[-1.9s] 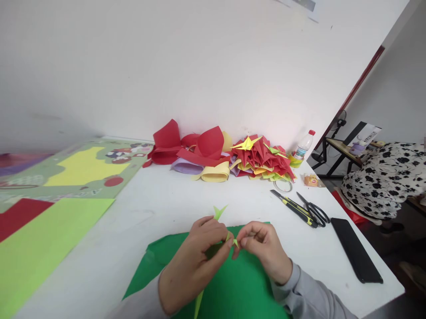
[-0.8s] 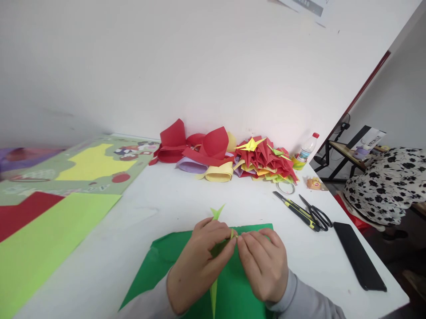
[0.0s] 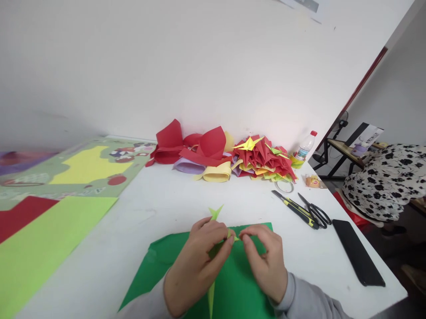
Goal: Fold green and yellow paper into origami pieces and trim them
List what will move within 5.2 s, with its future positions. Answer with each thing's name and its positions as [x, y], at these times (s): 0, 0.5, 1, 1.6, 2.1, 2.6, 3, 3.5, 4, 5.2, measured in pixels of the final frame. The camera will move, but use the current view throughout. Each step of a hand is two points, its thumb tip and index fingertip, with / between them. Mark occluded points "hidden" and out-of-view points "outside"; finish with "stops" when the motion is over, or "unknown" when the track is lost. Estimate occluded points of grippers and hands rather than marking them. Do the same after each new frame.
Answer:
light green origami airplane: [218, 248] [218, 251] [220, 253] [222, 258] [222, 259] [222, 255] [222, 256] [218, 254] [220, 254] [224, 231]
left hand: [233, 235]/[228, 254] [232, 239]/[227, 258] [232, 243]/[232, 253] [233, 242]/[230, 260] [230, 242]/[229, 258] [231, 237]/[227, 255] [234, 239]/[231, 254] [231, 234]/[229, 247] [234, 235]/[229, 249] [210, 212]/[215, 206]
right hand: [246, 238]/[240, 240] [233, 244]/[237, 248] [236, 243]/[239, 246] [234, 246]/[238, 247] [235, 242]/[237, 248] [238, 235]/[237, 249] [239, 237]/[237, 251] [238, 245]/[238, 246] [240, 245]/[235, 252] [228, 246]/[231, 260]

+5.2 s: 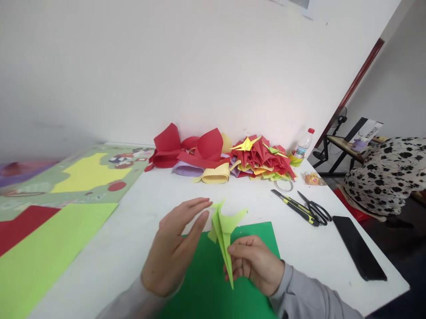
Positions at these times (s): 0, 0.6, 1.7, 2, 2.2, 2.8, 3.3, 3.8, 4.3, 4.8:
light green origami airplane: [223, 231] [232, 220] [218, 231] [224, 233] [226, 229] [233, 222] [239, 252] [226, 272] [222, 264] [222, 262]
left hand: [208, 214]/[212, 207] [220, 221]/[211, 218] unknown
right hand: [226, 247]/[230, 259] [247, 224]/[249, 226] [241, 234]/[242, 243] [231, 253]/[229, 255] [230, 259]/[227, 261] [239, 239]/[233, 253] [248, 259]/[251, 270] [243, 241]/[241, 255] [245, 233]/[241, 228] [239, 237]/[238, 233]

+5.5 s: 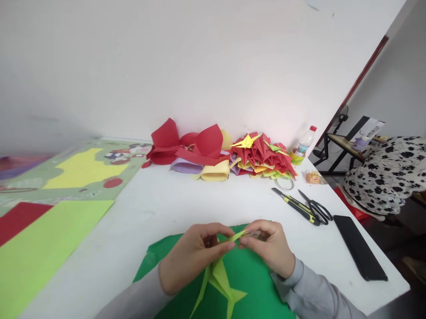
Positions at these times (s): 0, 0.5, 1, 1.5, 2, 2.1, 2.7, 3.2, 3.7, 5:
right hand: [239, 243]/[243, 238] [239, 243]/[244, 244] [240, 244]/[249, 234] [240, 244]/[246, 232] [243, 243]/[244, 231] [243, 241]/[245, 229] [241, 242]/[244, 239] [238, 246]/[238, 245] [237, 249]/[242, 238] [238, 242]/[239, 245]

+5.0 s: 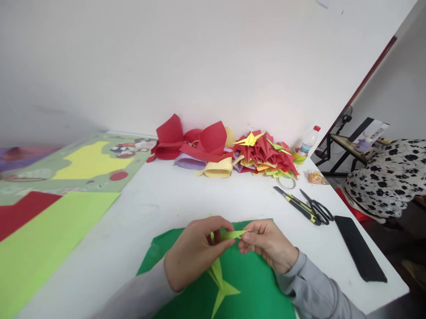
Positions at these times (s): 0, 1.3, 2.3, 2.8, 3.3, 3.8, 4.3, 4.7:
light green origami airplane: [216, 262] [222, 215] [231, 219] [231, 220] [226, 215] [229, 211] [217, 237] [219, 241]
left hand: [233, 238]/[233, 238] [232, 234]/[243, 240] [231, 238]/[242, 238] [231, 237]/[241, 241] [228, 227]/[236, 231] [232, 231]/[241, 228] [231, 231]/[239, 227] [234, 238]/[240, 237]
right hand: [241, 238]/[241, 241] [239, 234]/[244, 237] [240, 242]/[240, 242] [238, 242]/[241, 249] [247, 227]/[249, 216] [241, 235]/[236, 239] [240, 235]/[240, 238] [238, 241]/[242, 243]

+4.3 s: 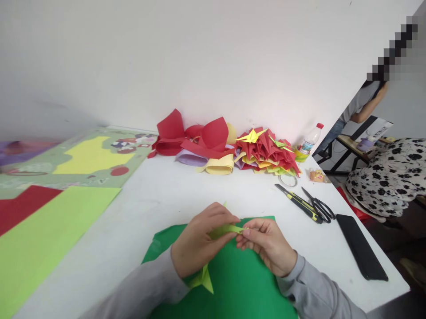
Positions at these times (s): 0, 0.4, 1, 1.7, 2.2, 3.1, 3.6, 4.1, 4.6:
light green origami airplane: [219, 234] [221, 238] [222, 239] [220, 241] [222, 241] [216, 237] [216, 238] [218, 244] [216, 242]
left hand: [233, 228]/[241, 224] [235, 235]/[242, 234] [237, 234]/[242, 237] [237, 234]/[243, 241] [239, 234]/[242, 243] [232, 231]/[239, 233] [233, 236]/[240, 235] [236, 244]/[244, 243] [232, 240]/[245, 241]
right hand: [242, 232]/[242, 235] [240, 238]/[244, 240] [239, 242]/[245, 238] [240, 240]/[244, 231] [240, 239]/[241, 229] [241, 235]/[240, 237] [242, 240]/[242, 243] [240, 249]/[238, 250] [235, 246]/[241, 243]

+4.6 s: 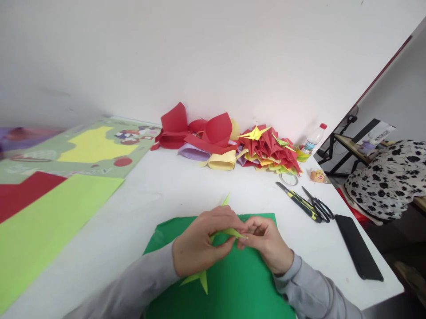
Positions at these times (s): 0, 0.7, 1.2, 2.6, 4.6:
light green origami airplane: [218, 236] [219, 233] [219, 232] [218, 235] [253, 225]
left hand: [234, 234]/[247, 236] [233, 228]/[245, 226] [232, 227]/[245, 223] [235, 227]/[244, 222] [232, 204]/[229, 210]
right hand: [237, 240]/[242, 238] [241, 236]/[237, 236] [243, 234]/[236, 233] [247, 233]/[240, 235] [257, 221]/[255, 220]

